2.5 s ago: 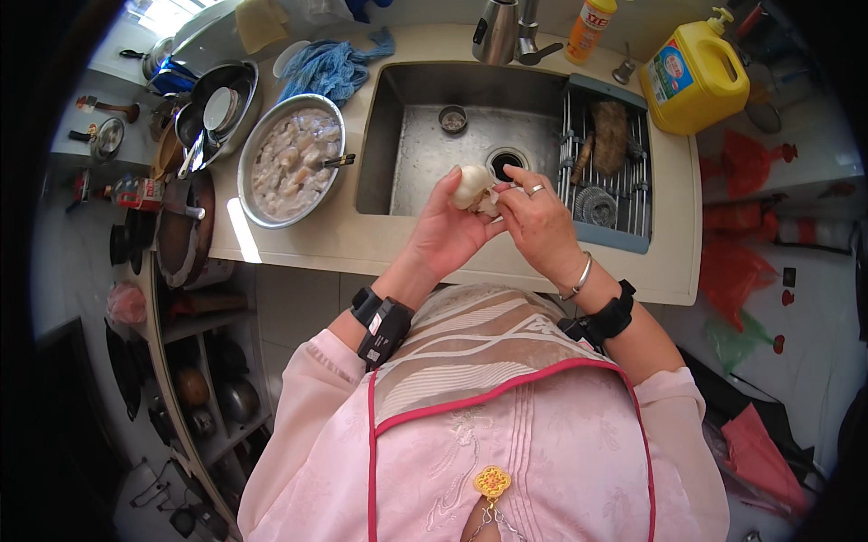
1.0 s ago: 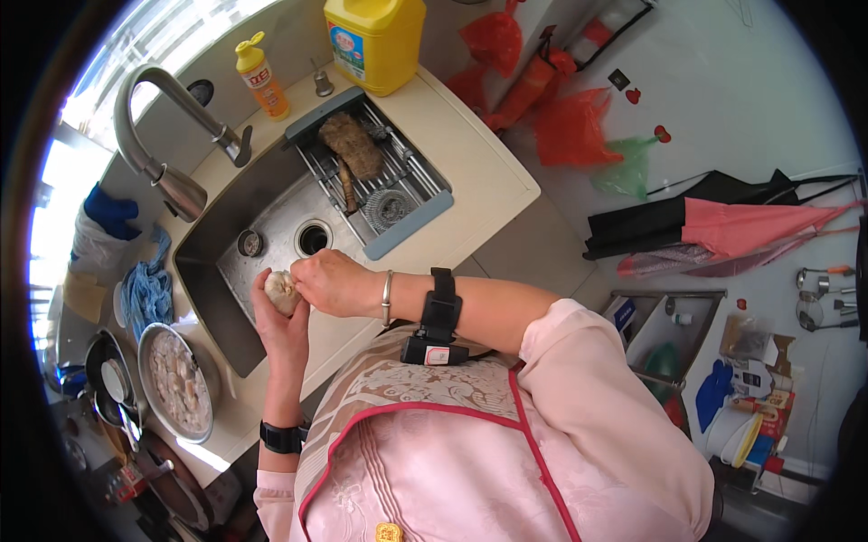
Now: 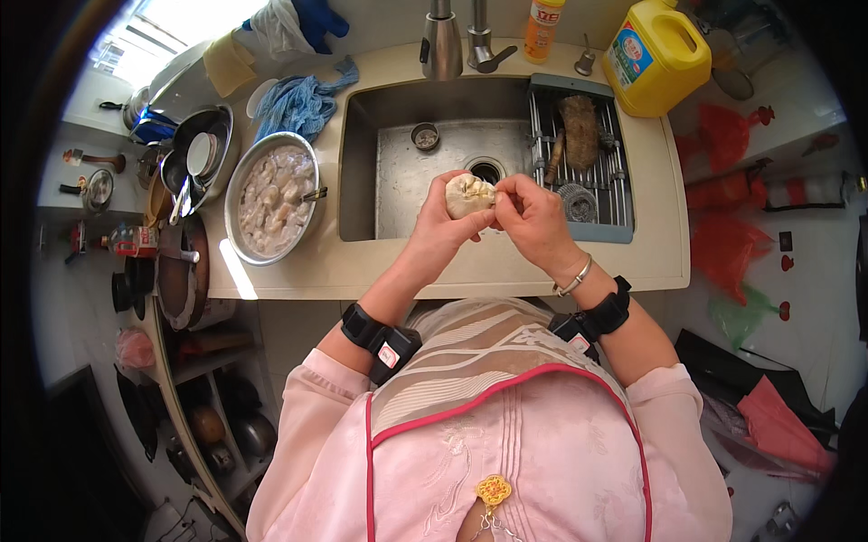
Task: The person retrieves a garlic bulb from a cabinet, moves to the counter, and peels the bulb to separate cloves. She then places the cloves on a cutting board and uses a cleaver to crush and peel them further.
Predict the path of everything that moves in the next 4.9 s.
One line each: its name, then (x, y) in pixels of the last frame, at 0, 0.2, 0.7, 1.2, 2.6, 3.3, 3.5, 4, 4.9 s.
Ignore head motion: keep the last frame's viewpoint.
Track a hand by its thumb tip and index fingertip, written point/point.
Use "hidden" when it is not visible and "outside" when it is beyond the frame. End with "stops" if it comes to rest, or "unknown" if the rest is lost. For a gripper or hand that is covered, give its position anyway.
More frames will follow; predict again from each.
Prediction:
white garlic bulb: (468, 196) (458, 193) (443, 190) (434, 180) (469, 207) (484, 237) (483, 240) (482, 231) (481, 267)
left hand: (491, 211)/(471, 176) (483, 208)/(461, 169) (464, 208)/(450, 166) (431, 172)/(439, 167) (472, 226)/(477, 188) (475, 205)/(489, 217) (475, 207)/(488, 220) (477, 200)/(485, 209) (482, 233)/(484, 248)
right hand: (497, 196)/(495, 195) (493, 190)/(487, 194) (495, 184)/(494, 193) (472, 199)/(476, 199) (495, 189)/(495, 207) (499, 222)/(502, 242) (500, 222)/(499, 243) (502, 218)/(495, 229) (498, 251)/(494, 245)

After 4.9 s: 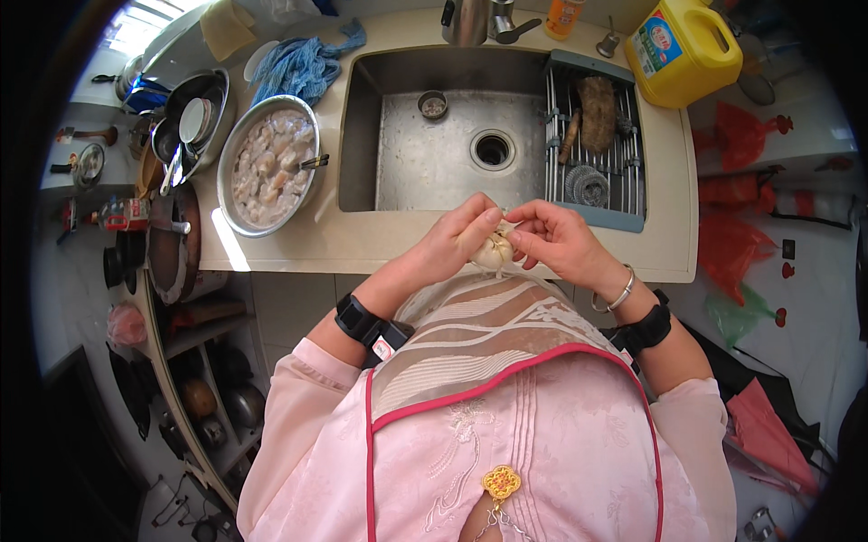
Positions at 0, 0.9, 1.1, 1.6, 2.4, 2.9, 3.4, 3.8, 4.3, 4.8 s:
white garlic bulb: (492, 248) (490, 248) (495, 243) (497, 257) (502, 244) (497, 226) (488, 179) (441, 157) (406, 230) (530, 283)
left hand: (497, 213)/(496, 227) (480, 211)/(496, 229) (484, 204)/(501, 223) (495, 223)/(501, 240) (498, 219)/(501, 222) (486, 198)/(492, 204) (473, 158)/(475, 156) (405, 138)/(444, 148) (375, 218)/(416, 224) (506, 265)/(541, 278)
right hand: (513, 233)/(507, 225) (520, 229)/(509, 230) (520, 234)/(507, 236) (515, 256)/(500, 223) (506, 244)/(502, 247) (507, 230)/(495, 216) (498, 193)/(486, 170) (498, 189)/(487, 180) (485, 236)/(486, 231) (538, 339)/(546, 333)

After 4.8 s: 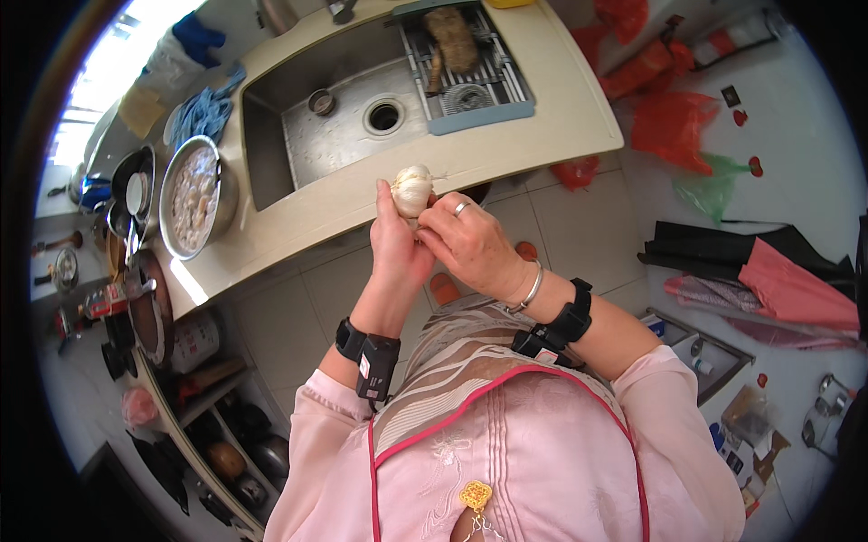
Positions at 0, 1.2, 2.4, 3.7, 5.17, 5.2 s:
white garlic bulb: (411, 191) (644, 155) (577, 133) (597, 154) stops
left hand: (378, 183)/(421, 183) (630, 143)/(647, 152) (570, 127)/(577, 131) (592, 143)/(595, 145) stops
right hand: (425, 234)/(428, 223) (654, 169)/(656, 165) (588, 159)/(585, 159) (606, 149)/(600, 147) (604, 157)/(600, 158) (604, 157)/(600, 157)

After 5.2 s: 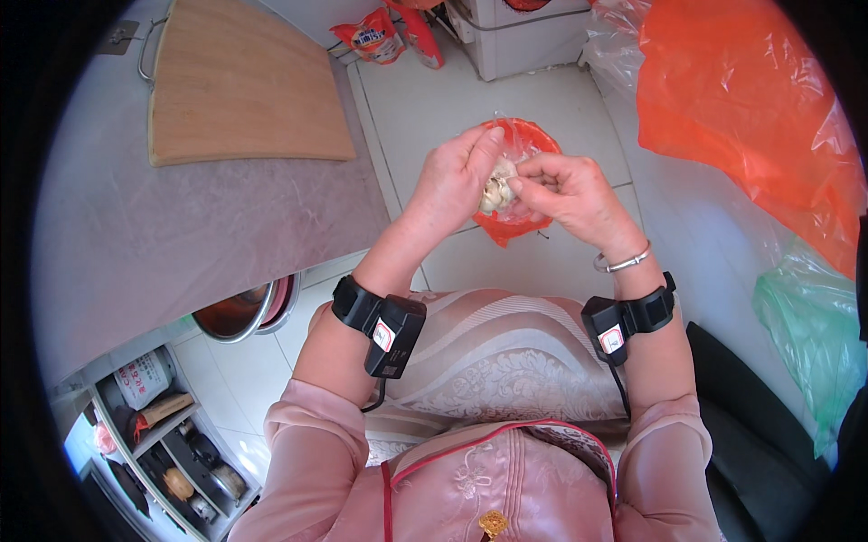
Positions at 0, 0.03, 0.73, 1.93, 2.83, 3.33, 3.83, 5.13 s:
white garlic bulb: (498, 186) (497, 186) (498, 185) (482, 154) (487, 153) (490, 163) (494, 165) (499, 144)
left hand: (498, 133)/(503, 152) (496, 133)/(503, 149) (486, 131)/(491, 155) (451, 106)/(474, 130) (454, 110)/(488, 132) (467, 119)/(492, 142) (472, 121)/(497, 144) (481, 107)/(503, 123)
right hand: (516, 185)/(511, 185) (514, 185)/(510, 184) (515, 180)/(517, 180) (531, 163)/(537, 168) (516, 155)/(516, 145) (508, 171)/(514, 166) (508, 170)/(508, 168) (522, 148)/(526, 129)

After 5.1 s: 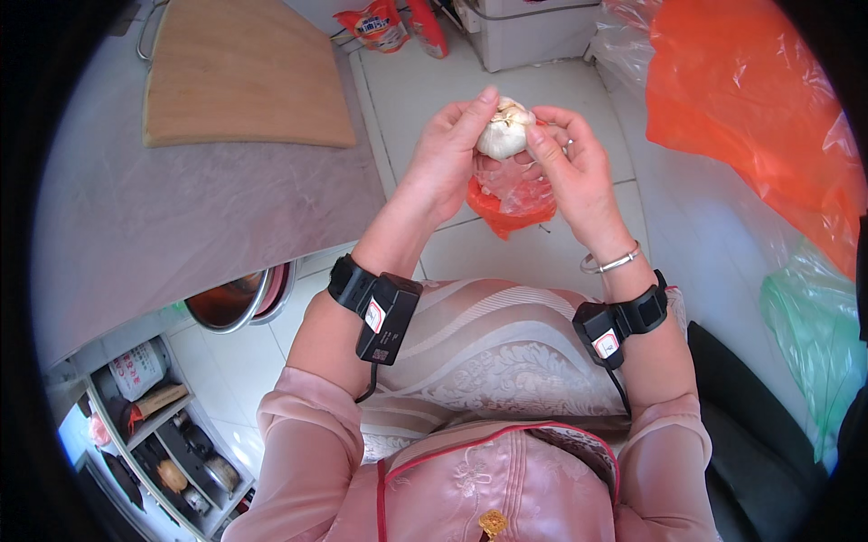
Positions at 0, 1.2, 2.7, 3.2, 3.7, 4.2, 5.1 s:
white garlic bulb: (505, 130) (519, 155) (522, 160) (519, 164) (515, 165) (507, 167) (495, 151)
left hand: (488, 91)/(510, 109) (511, 99)/(521, 130) (513, 125)/(509, 144) (506, 121)/(511, 141) (505, 129)/(513, 145) (511, 120)/(523, 134) (487, 95)/(511, 122)
right hand: (529, 135)/(532, 116) (519, 147)/(519, 137) (521, 168)/(523, 150) (520, 167)/(521, 151) (513, 164)/(518, 148) (524, 158)/(523, 144) (557, 128)/(529, 129)

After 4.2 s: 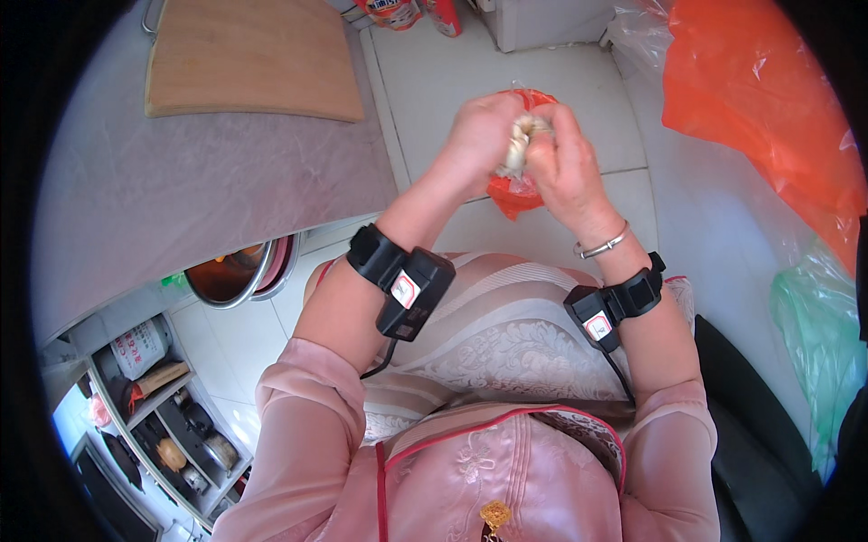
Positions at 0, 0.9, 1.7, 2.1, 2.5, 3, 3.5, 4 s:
white garlic bulb: (518, 142) (507, 125) (513, 141) (492, 126) (493, 126) (510, 128) (500, 111) (488, 109)
small cluster of garlic cloves: hidden (558, 123) (566, 130) (557, 147) (570, 135) (553, 142) (577, 135) (559, 132)
left hand: (524, 96)/(536, 111) (500, 69)/(524, 97) (511, 75)/(533, 103) (497, 79)/(511, 92) (489, 88)/(510, 99) (495, 93)/(534, 107) (498, 83)/(525, 97) (466, 79)/(510, 102)
right hand: (536, 133)/(536, 120) (571, 104)/(542, 105) (541, 134)/(544, 126) (553, 125)/(547, 122) (555, 123)/(556, 119) (515, 137)/(527, 122) (561, 114)/(556, 119) (529, 125)/(533, 108)

